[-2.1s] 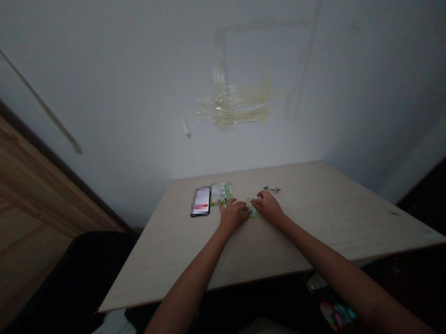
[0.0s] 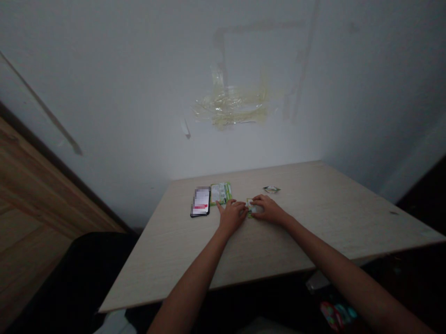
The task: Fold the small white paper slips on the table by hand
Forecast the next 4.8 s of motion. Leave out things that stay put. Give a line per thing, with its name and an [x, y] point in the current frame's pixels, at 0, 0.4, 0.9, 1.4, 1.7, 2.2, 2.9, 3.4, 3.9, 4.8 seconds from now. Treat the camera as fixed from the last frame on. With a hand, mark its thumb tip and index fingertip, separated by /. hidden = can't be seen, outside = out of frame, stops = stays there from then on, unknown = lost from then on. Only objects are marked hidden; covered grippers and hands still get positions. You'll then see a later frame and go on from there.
right hand: [253, 215]/[250, 204] [254, 218]/[249, 203] [255, 209]/[253, 210] [255, 209]/[253, 208] [254, 205]/[253, 205] [253, 201]/[250, 200] [254, 202]/[250, 198] [252, 205]/[251, 204] [252, 211]/[251, 204] [254, 217]/[250, 203]

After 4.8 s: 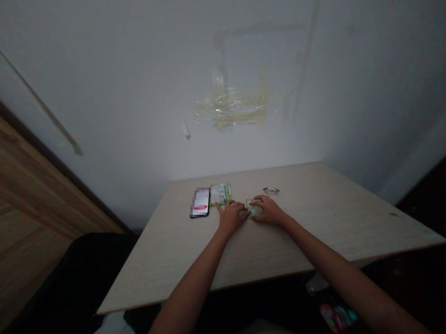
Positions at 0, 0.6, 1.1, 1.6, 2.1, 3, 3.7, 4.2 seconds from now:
right hand: [253, 218]/[250, 204] [254, 213]/[253, 212] [254, 210]/[252, 208] [253, 203]/[251, 202] [253, 204]/[249, 199] [251, 205]/[250, 204] [252, 210]/[250, 204] [253, 216]/[249, 204]

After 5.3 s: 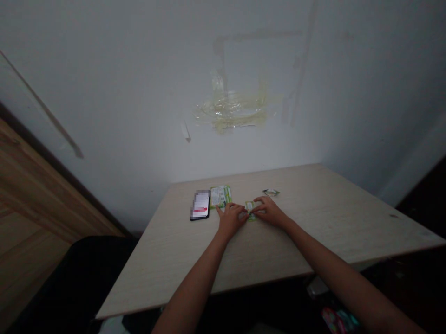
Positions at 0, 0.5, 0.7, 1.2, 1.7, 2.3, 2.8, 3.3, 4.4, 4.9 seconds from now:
left hand: [248, 216]/[248, 212] [248, 216]/[248, 212] [248, 216]/[248, 212] [248, 216]/[248, 211] [248, 215]/[243, 208] [244, 213]/[242, 203] [239, 208]/[242, 206] [248, 215]/[245, 213] [248, 215]/[248, 210] [247, 215]/[248, 211]
right hand: [255, 213]/[252, 212] [254, 207]/[251, 205] [254, 205]/[250, 202] [253, 208]/[250, 201] [254, 209]/[253, 202] [256, 205]/[254, 201] [258, 204]/[255, 201] [260, 207]/[258, 207] stops

